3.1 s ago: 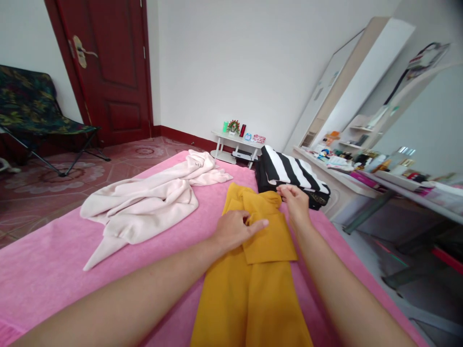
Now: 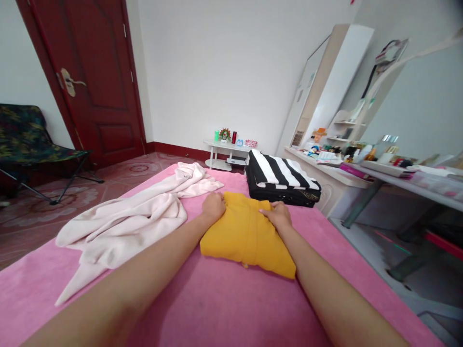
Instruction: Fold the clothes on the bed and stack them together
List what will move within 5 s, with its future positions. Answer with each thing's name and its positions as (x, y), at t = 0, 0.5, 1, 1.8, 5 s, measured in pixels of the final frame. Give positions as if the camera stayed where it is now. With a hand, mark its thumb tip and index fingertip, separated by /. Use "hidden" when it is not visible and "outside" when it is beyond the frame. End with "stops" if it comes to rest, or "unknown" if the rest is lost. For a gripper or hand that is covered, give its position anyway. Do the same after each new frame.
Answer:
mustard yellow shirt: (247, 234) (252, 199) (249, 244) (247, 244) (287, 231)
left hand: (225, 201)/(224, 201) (238, 174)/(227, 156) unknown
right hand: (261, 207)/(264, 208) (278, 179)/(283, 171) (311, 315)/(284, 281) (253, 218)/(256, 207) (304, 235)/(292, 218)

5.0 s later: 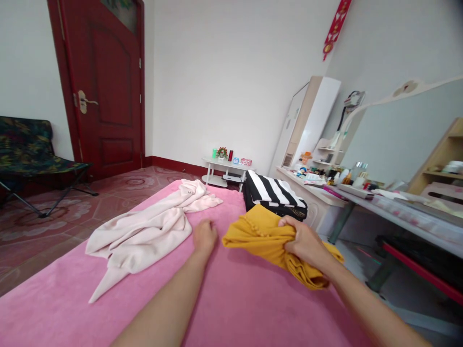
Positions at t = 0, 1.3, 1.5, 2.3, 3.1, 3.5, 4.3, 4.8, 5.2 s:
mustard yellow shirt: (279, 243) (279, 189) (279, 189) (279, 189) (279, 189) (279, 189) (279, 189) (279, 189) (274, 186)
stack of folded black and striped clothes: (275, 196) (275, 196) (275, 196) (275, 196) (275, 196) (275, 196) (275, 196) (262, 202) (262, 202)
left hand: (216, 222)/(218, 218) (225, 233)/(228, 230) (224, 232)/(228, 230) (224, 236)/(227, 234) (176, 213)/(167, 209) (174, 213)/(168, 210) (184, 211)/(179, 206) (235, 241)/(236, 227) (235, 240)/(234, 227)
right hand: (291, 244)/(281, 231) (254, 179)/(258, 173) (253, 184)/(257, 174) (228, 249)/(226, 237) (231, 249)/(227, 240) (235, 244)/(240, 226) (255, 230)/(256, 226) (258, 207)/(268, 190) (257, 198)/(268, 182)

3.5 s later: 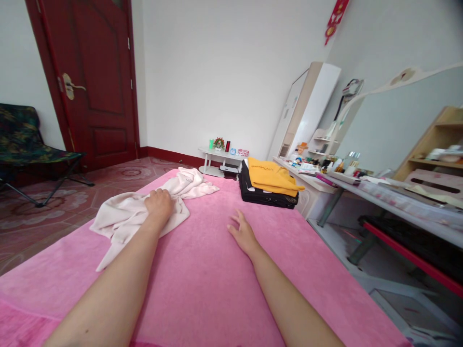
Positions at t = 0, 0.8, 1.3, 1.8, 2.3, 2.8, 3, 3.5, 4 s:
stack of folded black and striped clothes: (265, 192) (265, 192) (257, 188) stops
left hand: (172, 198)/(166, 195) (181, 196)/(177, 191) (230, 223)/(232, 211) (230, 222)/(230, 211) (231, 222)/(231, 214) stops
right hand: (230, 225)/(235, 210) (249, 213)/(250, 210) (253, 193)/(263, 177) (252, 185)/(263, 169) (252, 195)/(260, 172) (251, 190)/(260, 174) (254, 192)/(261, 175) (249, 199)/(251, 199) unknown

